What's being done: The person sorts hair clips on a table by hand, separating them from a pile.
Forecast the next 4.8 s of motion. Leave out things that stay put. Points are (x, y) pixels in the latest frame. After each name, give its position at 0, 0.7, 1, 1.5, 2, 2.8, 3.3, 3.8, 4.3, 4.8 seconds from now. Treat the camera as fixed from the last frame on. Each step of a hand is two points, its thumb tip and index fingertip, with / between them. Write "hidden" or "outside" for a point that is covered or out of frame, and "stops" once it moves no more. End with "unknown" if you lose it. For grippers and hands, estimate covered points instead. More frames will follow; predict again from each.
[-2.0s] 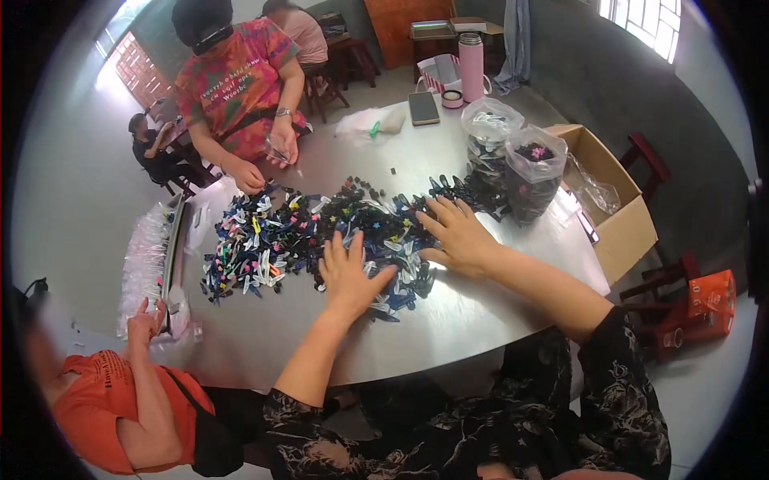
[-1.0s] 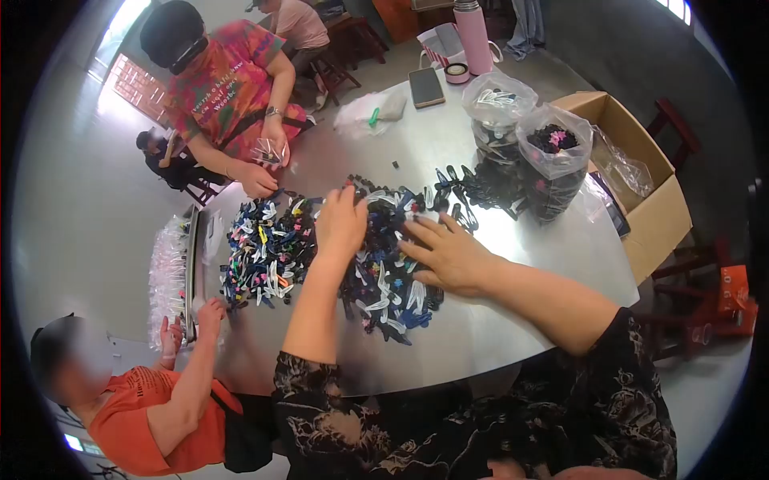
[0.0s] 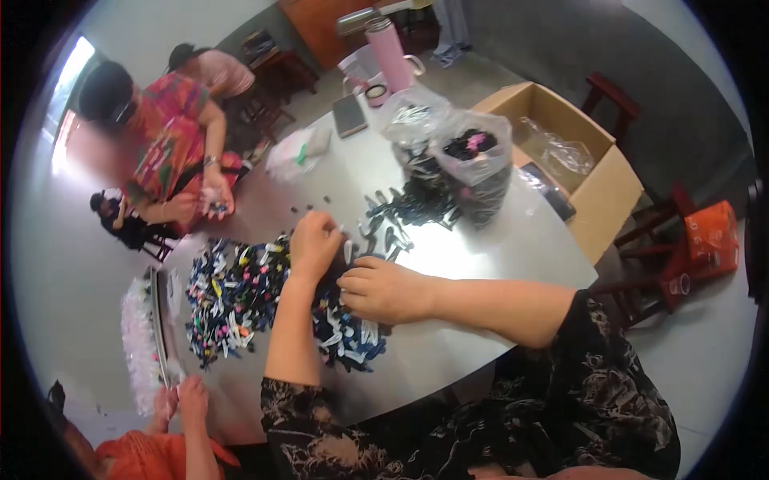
pile of mostly black and navy hair clips: (346, 310) (346, 310) (346, 310) (346, 310) (346, 310) (346, 310) (323, 297) (328, 296) (327, 293) (329, 281)
white snap hair clip: (341, 230) (417, 133) hidden hidden hidden hidden hidden hidden hidden hidden
left hand: (335, 230)/(330, 229) (413, 142)/(402, 137) (422, 114)/(412, 109) (303, 200)/(301, 196) (326, 202)/(330, 195) (370, 177)/(363, 151) (348, 315)/(308, 287) (304, 243)/(280, 231) (298, 250)/(293, 229) (365, 335)/(323, 287)
right hand: (360, 314)/(352, 300) (362, 308)/(361, 298) (364, 307)/(364, 299) (367, 313)/(361, 300) (366, 310)/(363, 302) (369, 321)/(365, 312) (365, 313)/(347, 293) (363, 304)/(343, 275) (366, 299)/(346, 271) (369, 278)/(349, 258)

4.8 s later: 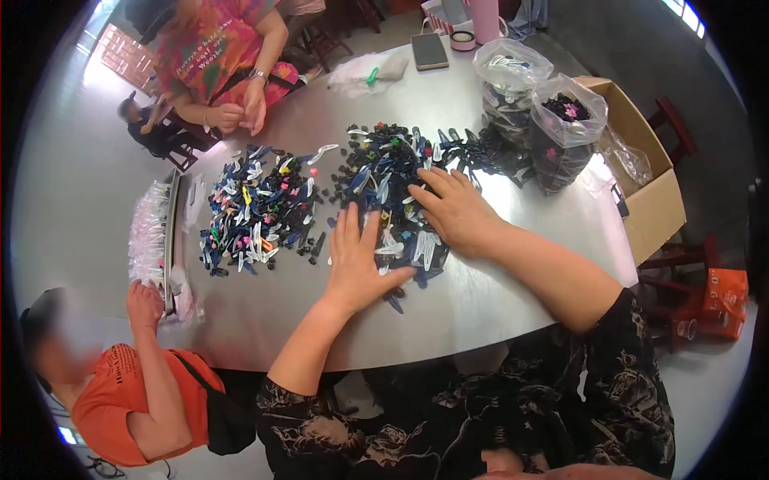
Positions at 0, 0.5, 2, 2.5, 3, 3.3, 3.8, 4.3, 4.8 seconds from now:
white snap hair clip: hidden hidden (396, 232) (341, 246) stops
pink flower claw clip: (368, 279) (368, 279) hidden hidden hidden (367, 263) stops
left hand: (407, 273)/(376, 211) (407, 208)/(379, 161) (387, 246)/(387, 235) (385, 283)/(385, 275) (374, 284)/(371, 268) (368, 274)/(364, 257) (361, 262)/(355, 252) (361, 279)/(353, 274) (358, 283)/(357, 272)
right hand: (428, 213)/(413, 186) (431, 207)/(424, 178) (432, 201)/(429, 192) (431, 206)/(428, 198) stops

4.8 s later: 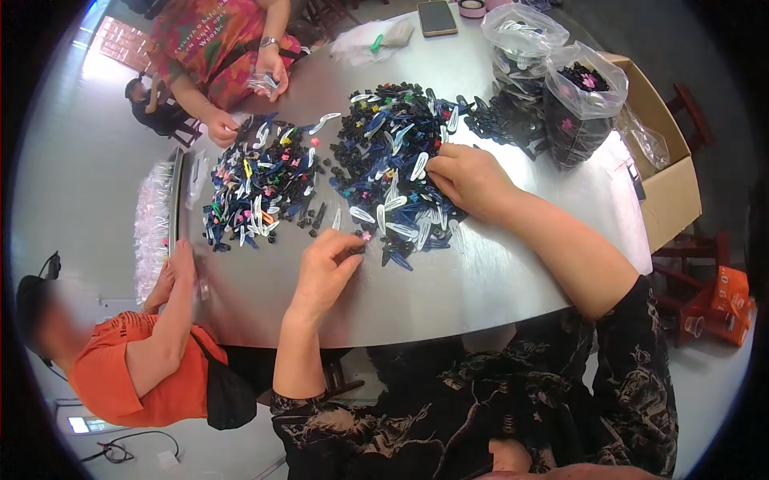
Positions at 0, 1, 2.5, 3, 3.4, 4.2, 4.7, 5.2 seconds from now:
small black claw clip: hidden hidden hidden hidden (367, 235) (552, 97) hidden hidden
left hand: (358, 257)/(357, 246) (583, 51)/(576, 39) (593, 62)/(581, 48) (373, 190)/(372, 179) (372, 240)/(367, 229) (544, 104)/(541, 90) (514, 99)/(516, 83) (364, 248)/(364, 236)

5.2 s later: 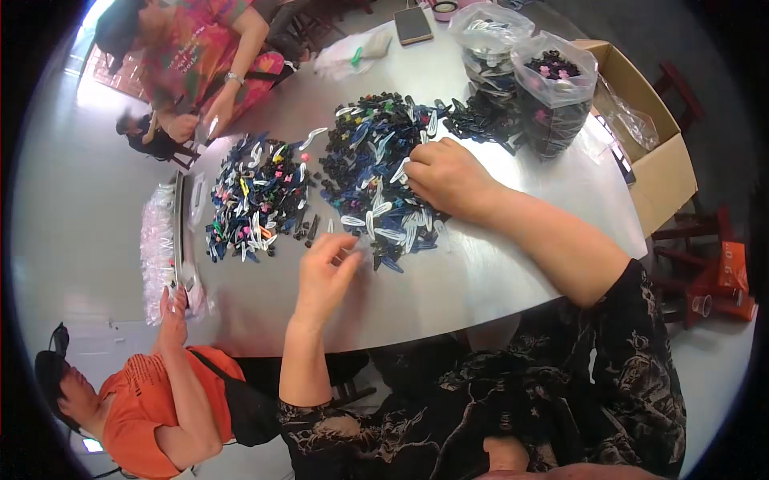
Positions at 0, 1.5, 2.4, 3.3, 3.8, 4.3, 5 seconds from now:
pale grey snap hair clip: hidden hidden hidden hidden hidden (411, 213) (451, 100)
left hand: (354, 254)/(354, 243) (373, 226)/(369, 221) (408, 143)/(404, 131) (357, 477)/outside (355, 467)/outside (353, 461)/(350, 465) (361, 299)/(352, 251)
right hand: (414, 183)/(415, 177) (411, 192)/(418, 185) (414, 190)/(416, 185) (407, 230)/(382, 211) (408, 245)/(396, 239) (425, 207)/(421, 202) (413, 222)/(413, 215)

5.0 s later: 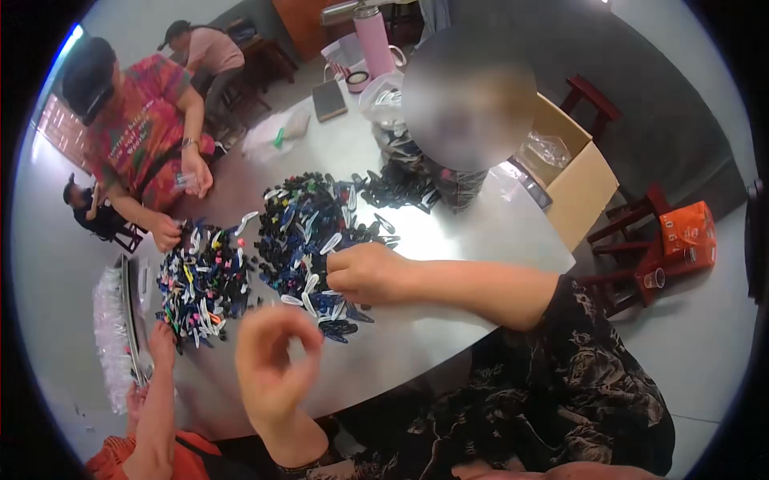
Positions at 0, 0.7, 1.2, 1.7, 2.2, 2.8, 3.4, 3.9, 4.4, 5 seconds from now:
pale grey snap hair clip: (362, 178) (389, 66) hidden hidden hidden hidden hidden hidden hidden hidden
left hand: (311, 365)/(295, 327) (317, 258)/(311, 252) (307, 257)/(302, 258) (331, 266)/(327, 254) (338, 270)/(334, 260) (328, 260)/(322, 250) (332, 260)/(328, 258) stops
right hand: (346, 292)/(345, 286) (401, 67)/(405, 59) (338, 242)/(334, 233) (350, 199)/(353, 197) (353, 205)/(349, 199) (350, 188)/(361, 186) (359, 115)/(372, 110) (362, 116)/(361, 108) (335, 191)/(331, 189) (339, 169)/(339, 162)

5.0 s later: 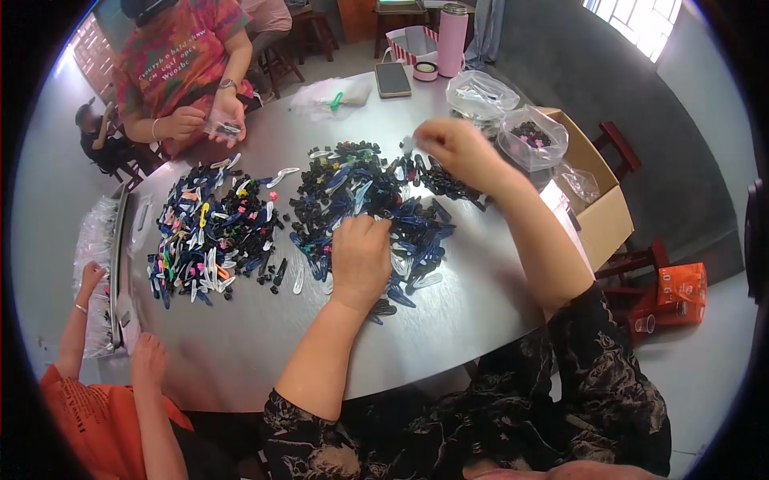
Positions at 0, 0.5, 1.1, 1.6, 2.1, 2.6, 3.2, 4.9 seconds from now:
right hand: (422, 143)/(421, 137) (447, 120)/(444, 116) (419, 157)/(424, 149) (409, 171)/(408, 163) (508, 101)/(507, 86) (547, 111)/(546, 97) (403, 145)/(398, 140) (403, 161)/(401, 152)

